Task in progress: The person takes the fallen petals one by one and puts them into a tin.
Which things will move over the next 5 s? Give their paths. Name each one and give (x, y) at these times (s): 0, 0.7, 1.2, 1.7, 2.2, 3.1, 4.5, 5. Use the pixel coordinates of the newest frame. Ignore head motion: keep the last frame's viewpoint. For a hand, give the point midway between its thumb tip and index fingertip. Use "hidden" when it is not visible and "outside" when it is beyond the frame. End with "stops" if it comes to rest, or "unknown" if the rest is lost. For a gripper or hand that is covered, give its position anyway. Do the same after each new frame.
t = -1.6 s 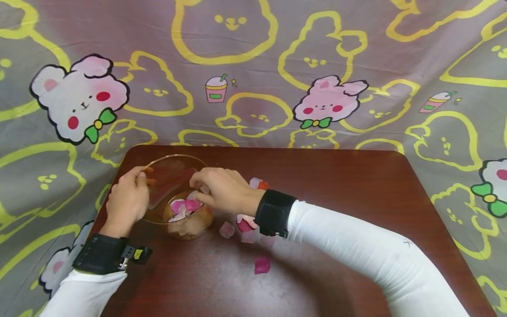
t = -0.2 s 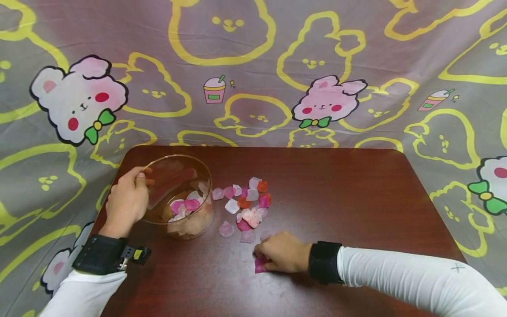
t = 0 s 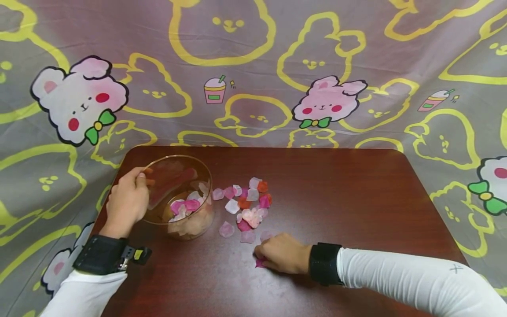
magenta petal: (259, 262) (217, 224) (191, 197) (192, 205) stops
magenta petal: (264, 202) (264, 202) (264, 202) (264, 202) (264, 202) (264, 199) (219, 175) (192, 185)
right hand: (251, 258) (210, 225) (186, 198) (185, 195) (216, 174) (254, 204) (213, 176) (189, 187)

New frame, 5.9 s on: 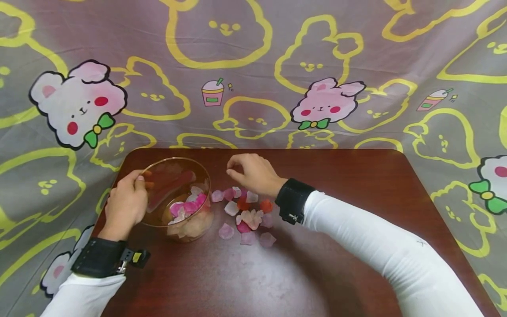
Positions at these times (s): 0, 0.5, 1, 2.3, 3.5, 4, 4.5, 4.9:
red petal: (262, 187) (261, 188) (263, 189) (244, 177) (201, 188) stops
right hand: (218, 172) (249, 186) (254, 195) (237, 176) (195, 185) (243, 186) (253, 204) (254, 197)

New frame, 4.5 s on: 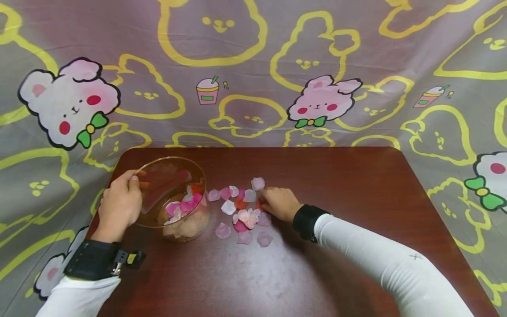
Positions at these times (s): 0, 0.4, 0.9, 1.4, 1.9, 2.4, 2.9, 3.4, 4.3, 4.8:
red petal: (261, 203) (260, 198) (220, 174) (189, 202) (181, 234) stops
light pink petal: (264, 219) (264, 219) (264, 219) (264, 219) (264, 219) (264, 219) (262, 216) (260, 196) (189, 188) hidden
right hand: (250, 203) (251, 196) (215, 174) (180, 193) (205, 184) (250, 202) (252, 215) (248, 200) (184, 189) (209, 169)

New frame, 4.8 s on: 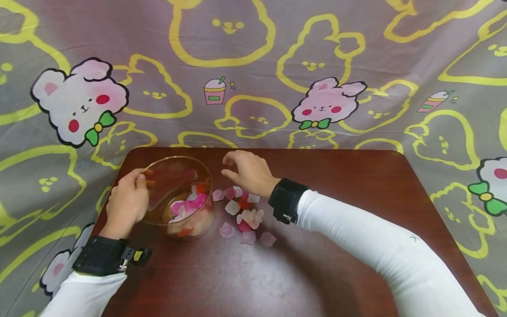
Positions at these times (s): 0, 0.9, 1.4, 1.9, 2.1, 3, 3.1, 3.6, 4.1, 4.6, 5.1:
pale lilac petal: (262, 185) (263, 187) (262, 185) (221, 162) (203, 168) (193, 197) stops
pale pink petal: (254, 196) (254, 196) (254, 196) (254, 196) (254, 196) (254, 196) (254, 196) (255, 194) (257, 180) (222, 163) (195, 195)
right hand: (214, 169) (252, 191) (250, 185) (214, 166) (199, 173) (232, 173) (237, 180) (248, 190) (246, 182) (212, 168) (185, 195)

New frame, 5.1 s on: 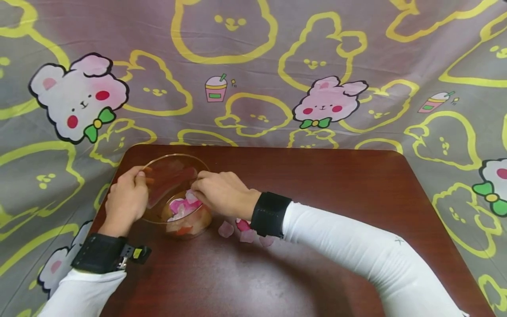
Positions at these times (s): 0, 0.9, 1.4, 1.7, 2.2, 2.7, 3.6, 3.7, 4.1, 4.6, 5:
frilly pink-white petal: (253, 216) (253, 216) (254, 214) (241, 205) (212, 175) (187, 190) (188, 208) stops
peach petal: hidden (252, 221) (252, 221) (252, 221) (252, 221) (252, 221) (252, 221) (252, 221) (247, 218) (246, 210) (232, 183)
right hand: (185, 193) (237, 200) (244, 212) (238, 201) (205, 173) (184, 181) (229, 199) (231, 206) (237, 220) (238, 213) (223, 188)

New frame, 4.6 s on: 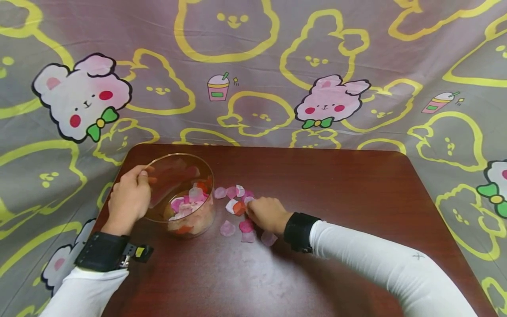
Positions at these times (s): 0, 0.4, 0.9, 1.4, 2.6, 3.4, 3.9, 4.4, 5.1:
peach petal: (248, 210) (234, 182) (192, 178) hidden hidden hidden hidden hidden hidden
pale lilac petal: (249, 200) (249, 200) hidden hidden (252, 200) (203, 173) (196, 192) stops
right hand: (240, 212) (225, 187) (188, 184) (201, 175) (243, 204) (199, 171) (192, 188) (227, 195) (254, 232)

